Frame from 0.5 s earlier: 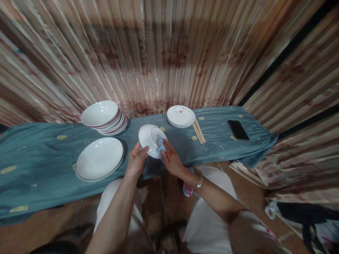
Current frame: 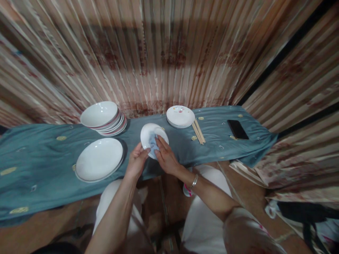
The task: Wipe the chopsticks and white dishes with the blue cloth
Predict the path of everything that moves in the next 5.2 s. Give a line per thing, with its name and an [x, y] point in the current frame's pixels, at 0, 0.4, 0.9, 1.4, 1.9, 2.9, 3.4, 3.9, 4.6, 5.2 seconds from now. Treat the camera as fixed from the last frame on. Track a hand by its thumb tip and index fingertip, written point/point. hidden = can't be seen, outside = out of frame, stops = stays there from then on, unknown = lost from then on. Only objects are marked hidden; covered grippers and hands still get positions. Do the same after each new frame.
blue cloth: [153, 142] [154, 137] [158, 133] [162, 134] [163, 138] [151, 146] [152, 137] [155, 130] [162, 132] [165, 139]
right hand: [155, 152]/[154, 138] [157, 143]/[156, 131] [160, 139]/[159, 130] [163, 139]/[163, 131] [165, 143]/[163, 136] [154, 156]/[150, 142] [154, 145]/[152, 132] [157, 135]/[155, 126] [163, 133]/[162, 128] [166, 138]/[163, 135]

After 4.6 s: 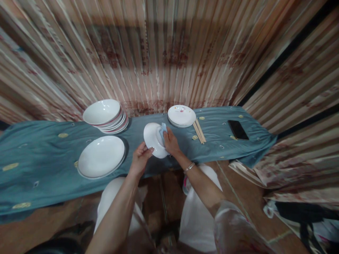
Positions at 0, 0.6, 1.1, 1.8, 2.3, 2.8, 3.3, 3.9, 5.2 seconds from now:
blue cloth: [163, 131] [167, 138] [168, 142] [163, 147] [156, 144] [158, 135] [160, 129] [165, 133] [163, 131]
left hand: [156, 148]/[154, 141] [153, 146]/[151, 140] [151, 144]/[149, 138] [151, 143]/[149, 136] [154, 144]/[152, 137] [158, 148]/[157, 139] stops
right hand: [165, 132]/[163, 127] [168, 137]/[165, 134] [168, 142]/[167, 137] [163, 154]/[165, 141] [158, 154]/[157, 139] [160, 143]/[158, 129] [161, 136]/[161, 126] [165, 139]/[165, 131] [164, 136]/[163, 128]

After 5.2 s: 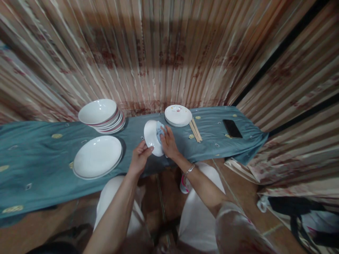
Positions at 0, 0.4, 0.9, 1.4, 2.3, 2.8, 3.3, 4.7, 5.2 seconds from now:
blue cloth: [160, 131] [162, 132] [163, 136] [157, 142] [153, 132] [162, 121] [168, 134] [166, 155] [184, 145]
small white dish: [155, 138] [155, 138] [154, 138] [154, 137] [159, 137] [159, 137] [157, 138] [158, 133] [164, 139]
left hand: [155, 147]/[154, 140] [155, 147]/[154, 140] [154, 147]/[153, 140] [153, 145]/[152, 138] [158, 149]/[158, 141] [160, 150]/[159, 143] [157, 148]/[156, 141] [157, 147]/[158, 141] [162, 153]/[168, 151]
right hand: [161, 136]/[160, 127] [164, 137]/[163, 130] [165, 141]/[163, 134] [158, 152]/[158, 137] [156, 140]/[153, 127] [166, 121]/[161, 117] [170, 125]/[164, 125] [161, 144]/[161, 146] [185, 129]/[180, 137]

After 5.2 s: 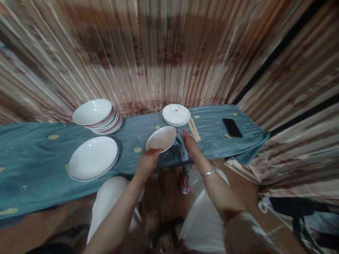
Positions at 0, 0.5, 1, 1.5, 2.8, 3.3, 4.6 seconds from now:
blue cloth: [182, 145] [183, 152] [167, 133] [163, 139] [145, 146] [153, 153] [161, 128]
left hand: [159, 154]/[165, 151] [155, 158]/[159, 150] [150, 154]/[144, 144] [151, 153]/[148, 144] stops
right hand: [182, 129]/[178, 137] [176, 141]/[175, 143] [167, 134]/[166, 132] [167, 145]/[162, 142] [148, 150]/[144, 148] [161, 157]/[155, 157] [161, 136]/[158, 134]

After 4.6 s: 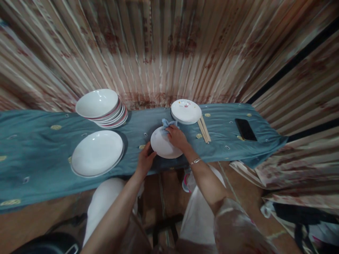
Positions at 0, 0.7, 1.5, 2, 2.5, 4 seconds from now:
blue cloth: [169, 125] [152, 137] [162, 151] [169, 144] [167, 134] [191, 137]
small white dish: [168, 142] [169, 141] [169, 142] [168, 142] [168, 141] [181, 115]
left hand: [157, 153]/[156, 141] [157, 152]/[157, 141] [158, 152]/[158, 142] [157, 152]/[156, 142] [158, 149]/[155, 139] [170, 124]/[163, 117]
right hand: [168, 134]/[165, 130] [156, 143]/[151, 141] [171, 156]/[165, 156] [176, 147]/[172, 147] [171, 140]/[167, 138] [194, 124]/[193, 136]

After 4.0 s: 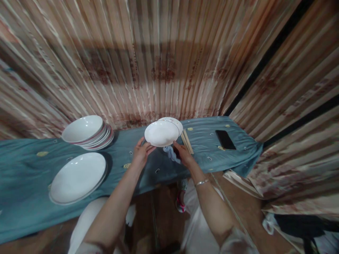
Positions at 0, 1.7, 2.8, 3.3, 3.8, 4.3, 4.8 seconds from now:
blue cloth: [171, 152] hidden [111, 181] [112, 181] [116, 179] [157, 166] [162, 154]
small white dish: [162, 133] [168, 128] stops
white plate with thin dark rim: [78, 177] [78, 177] [78, 179] [79, 179] [84, 178] [130, 157] [137, 160]

